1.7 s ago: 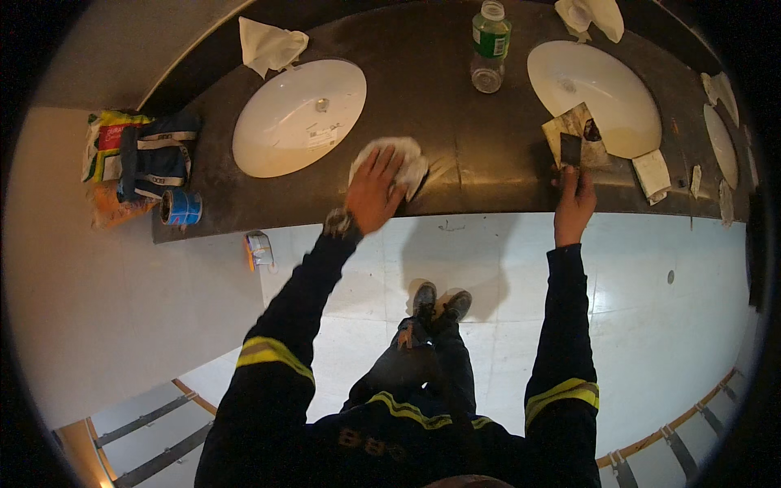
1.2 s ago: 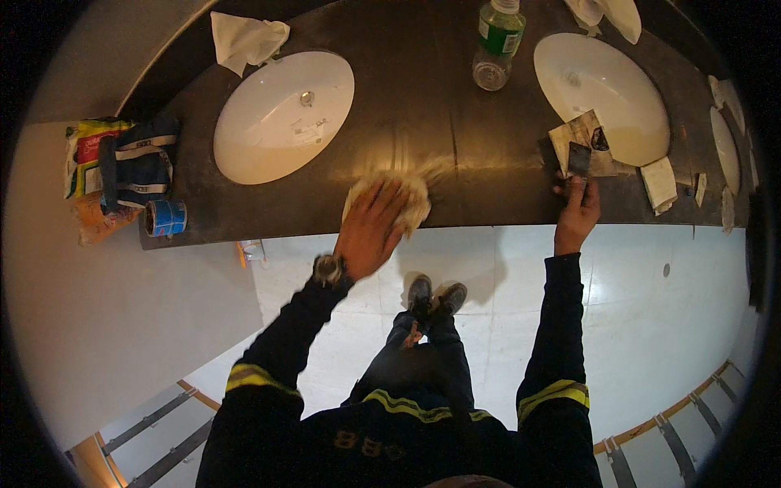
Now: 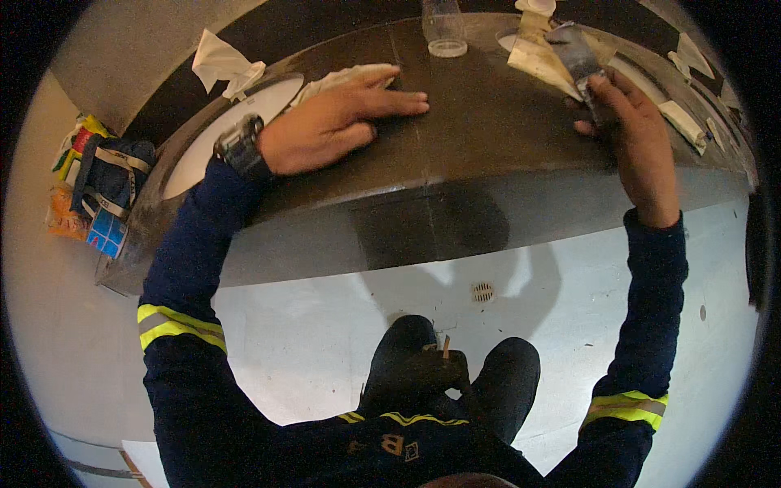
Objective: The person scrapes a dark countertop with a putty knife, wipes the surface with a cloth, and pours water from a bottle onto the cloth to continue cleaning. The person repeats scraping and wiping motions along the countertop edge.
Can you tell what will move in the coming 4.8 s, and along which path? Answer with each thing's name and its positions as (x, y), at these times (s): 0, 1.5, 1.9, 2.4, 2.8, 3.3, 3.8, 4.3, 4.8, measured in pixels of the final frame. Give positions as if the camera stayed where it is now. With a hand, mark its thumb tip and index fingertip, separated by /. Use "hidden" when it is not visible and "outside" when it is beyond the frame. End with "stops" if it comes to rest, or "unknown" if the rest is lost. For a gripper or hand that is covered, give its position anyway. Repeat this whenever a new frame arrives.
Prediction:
stained white rag: (348, 78) (355, 94) (352, 96) stops
wide metal scraper with filler: (541, 61) (547, 64) (489, 19) (442, 79) (454, 102) (388, 25) (405, 31) (406, 37) (416, 40)
narrow putty knife: (583, 67) (581, 70) (534, 83) (611, 90) (556, 116) (509, 184) (478, 177) (481, 180) (489, 198)
left hand: (368, 140)/(418, 103) (376, 114)/(382, 80) (441, 17)/(487, 36) (408, 37)/(435, 46) (428, 53)/(452, 60) outside (359, 1)/(383, 3) (363, 4)/(388, 9) (370, 12)/(393, 17)
right hand: (596, 80)/(583, 72) (595, 76)/(577, 71) (544, 65)/(516, 55) (641, 152)/(623, 96) (590, 177)/(561, 121) (550, 223)/(517, 185) (519, 212)/(480, 177) (525, 212)/(485, 179) (506, 221)/(482, 203)

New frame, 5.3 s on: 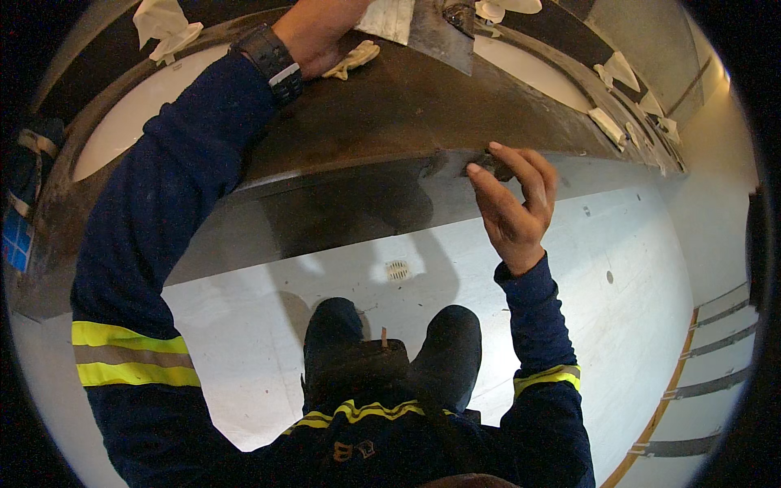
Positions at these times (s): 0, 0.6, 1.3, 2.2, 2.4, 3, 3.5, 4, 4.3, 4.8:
wide metal scraper with filler: (421, 27) (421, 26) (459, 48) (441, 13) (438, 15) (432, 17) (424, 20) (421, 28) (311, 30) (314, 18)
narrow putty knife: (470, 165) (447, 209) (537, 105) (462, 199) (457, 201) (449, 220) (471, 232) (469, 223) (486, 216) (461, 239)
left hand: outside outside/(405, 3) outside/(459, 18) outside outside outside outside outside (289, 2)/(307, 8) (307, 20)/outside
right hand: (477, 184)/(469, 172) (425, 236)/(455, 203) (527, 152)/(546, 109) (454, 220)/(472, 177) (446, 224)/(467, 181) (430, 241)/(456, 199) (468, 254)/(480, 219) (472, 233)/(476, 207) (492, 226)/(495, 216) (469, 253)/(475, 226)

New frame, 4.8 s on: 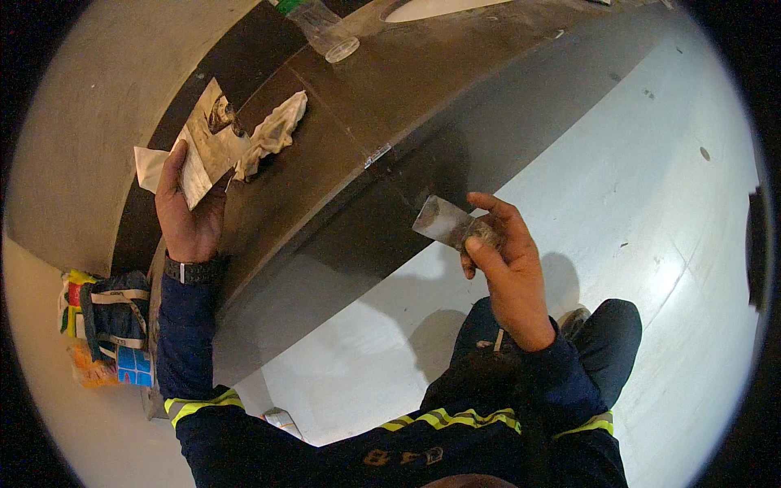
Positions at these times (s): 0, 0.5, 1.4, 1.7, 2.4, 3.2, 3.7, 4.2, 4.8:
wide metal scraper with filler: (210, 143) (246, 116) (230, 123) (229, 123) (230, 123) (214, 116) (202, 120) stops
narrow putty knife: (456, 227) (476, 171) (456, 219) (418, 211) (425, 208) (488, 200) (465, 226) (460, 220) (465, 224)
left hand: (196, 159)/(196, 132) (210, 118)/(227, 104) (197, 131)/(216, 111) (195, 129)/(215, 109) (202, 134)/(213, 111) (214, 147)/(192, 116) (185, 135)/(191, 113) (206, 145)/(187, 115) (186, 139)/(187, 114)
right hand: (469, 239)/(472, 203) (494, 181)/(488, 155) (480, 221)/(460, 221) (429, 224)/(421, 219) (443, 224)/(428, 215) (503, 204)/(499, 182) (470, 232)/(482, 213) (464, 225)/(480, 206) (470, 231)/(484, 213)

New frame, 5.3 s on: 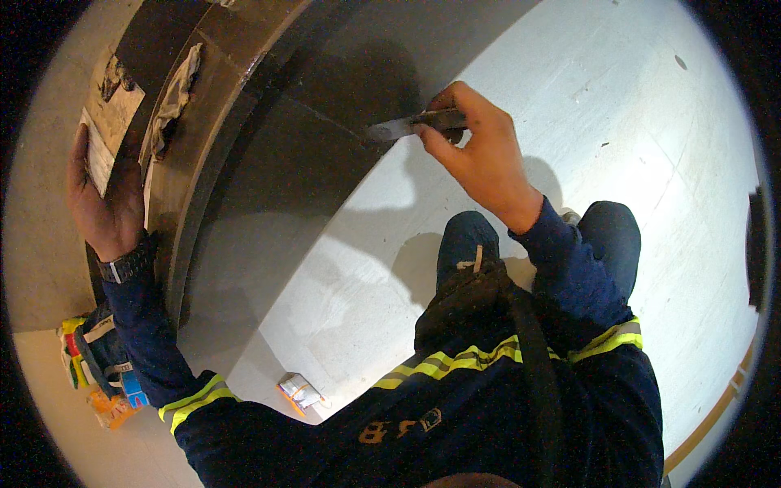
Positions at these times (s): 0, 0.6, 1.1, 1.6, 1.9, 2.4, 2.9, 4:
narrow putty knife: (415, 123) (405, 118) (406, 105) (413, 115) (390, 146) (391, 151) (370, 126) (396, 100)
right hand: (423, 129)/(437, 111) (413, 126)/(428, 106) (412, 117)/(428, 93) (421, 127)/(438, 105) (400, 155)/(416, 139) (401, 158)/(416, 142) (380, 136)/(398, 114) (400, 104)/(424, 94)

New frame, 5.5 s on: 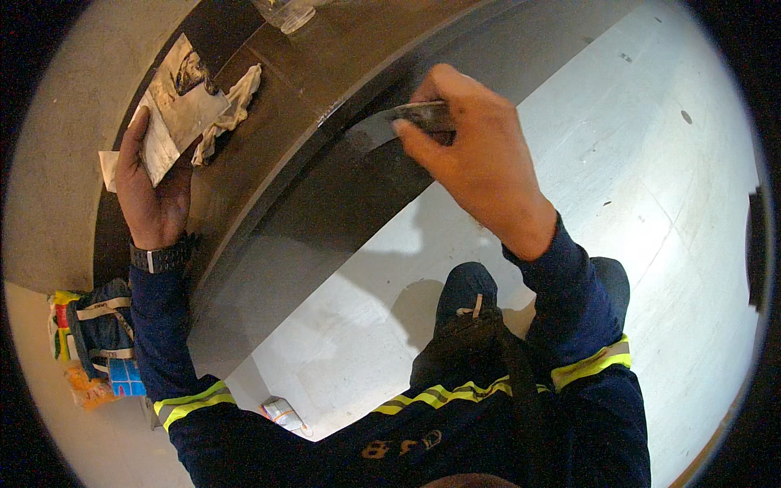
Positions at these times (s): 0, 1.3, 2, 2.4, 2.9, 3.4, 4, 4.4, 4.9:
narrow putty knife: (397, 122) (394, 149) (414, 181) (430, 200) (440, 238) (420, 225) (407, 210) (389, 199) (389, 225)
left hand: (165, 132)/(152, 105) (183, 137)/(157, 103) (168, 140)/(155, 106) (179, 147)/(150, 106) (172, 136)/(143, 106) (154, 138)/(145, 107) (170, 142)/(143, 109) (169, 134)/(153, 105) (149, 128)/(153, 103)
right hand: (408, 125)/(426, 105) (408, 175)/(400, 144) (433, 212)/(412, 167) (449, 233)/(432, 197) (451, 246)/(445, 243) (434, 228)/(430, 231) (418, 210)/(412, 221) (406, 201)/(398, 213) (410, 228)/(402, 240)

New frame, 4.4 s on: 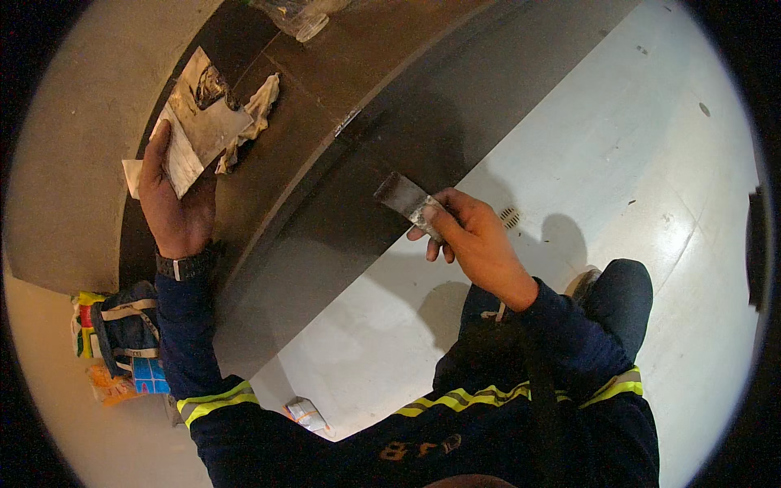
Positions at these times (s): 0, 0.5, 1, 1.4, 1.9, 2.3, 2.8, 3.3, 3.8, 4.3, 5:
wide metal scraper with filler: (198, 122) (196, 121) (198, 119) (197, 121) (201, 122) (192, 120) (195, 115) (186, 121) (200, 112) (212, 114) (202, 113)
narrow putty knife: (412, 204) (413, 231) (411, 206) (387, 191) (449, 181) (428, 132) (408, 117) (429, 101) (442, 154) (481, 136) (412, 177)
left hand: (193, 145)/(175, 117) (172, 139)/(175, 115) (162, 139)/(178, 116) (162, 138)/(175, 115) (201, 152)/(172, 120) (196, 151)/(170, 118) (181, 143)/(167, 115) (163, 137)/(165, 114) (177, 139)/(171, 108) (191, 136)/(175, 106) (189, 141)/(175, 113)
right hand: (429, 206)/(422, 218) (434, 233)/(426, 244) (429, 210)/(421, 224) (406, 189)/(395, 208) (473, 197)/(455, 169) (454, 137)/(437, 109) (426, 120)/(426, 85) (449, 95)/(470, 61) (446, 173)/(459, 142) (484, 164)/(488, 133) (423, 220)/(415, 172)

